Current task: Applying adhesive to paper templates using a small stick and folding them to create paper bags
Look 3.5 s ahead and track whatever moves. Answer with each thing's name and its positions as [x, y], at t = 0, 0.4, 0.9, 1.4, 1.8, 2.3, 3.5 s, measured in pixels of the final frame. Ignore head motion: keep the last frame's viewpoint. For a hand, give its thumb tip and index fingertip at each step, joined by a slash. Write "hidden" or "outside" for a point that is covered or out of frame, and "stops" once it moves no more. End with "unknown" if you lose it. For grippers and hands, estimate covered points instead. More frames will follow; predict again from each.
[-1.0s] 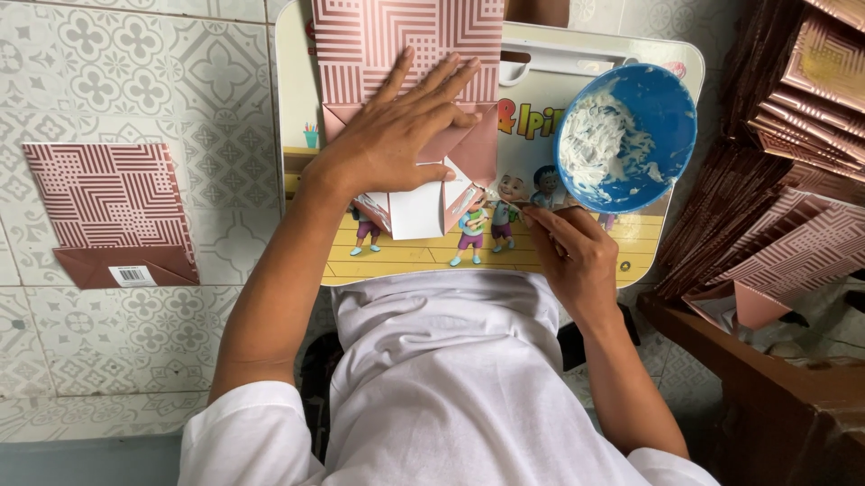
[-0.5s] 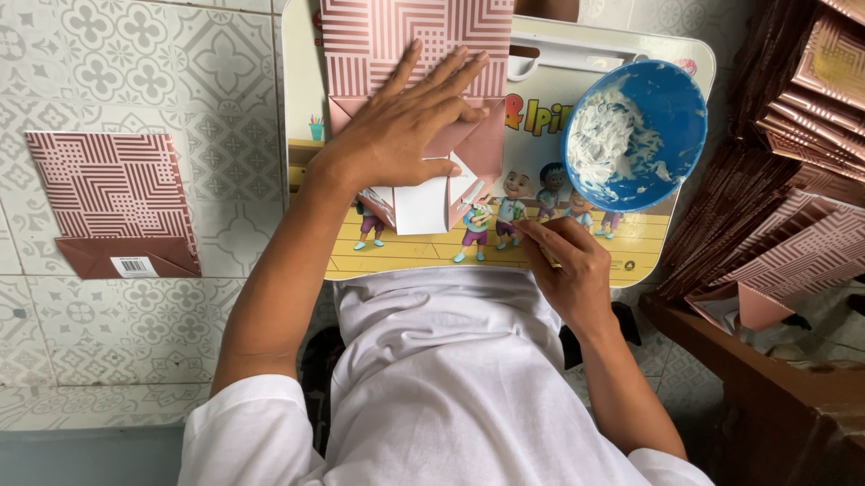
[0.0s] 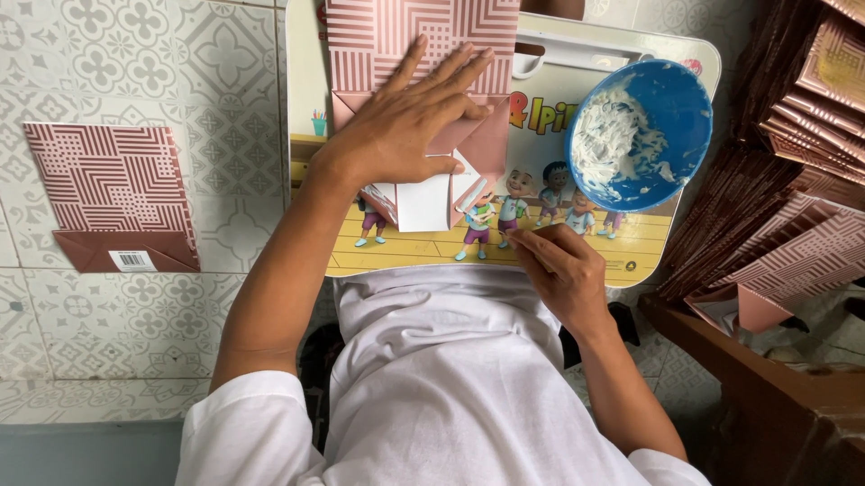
small glue stick applicator: [492, 225] [490, 228] [497, 227] [490, 229] [497, 223] [507, 214] [520, 199]
right hand: [514, 246]/[513, 231] [514, 250]/[511, 234] [521, 246]/[522, 232] [512, 251]/[511, 237] [517, 244]/[517, 230] [528, 231]/[526, 220] [547, 221]/[544, 210]

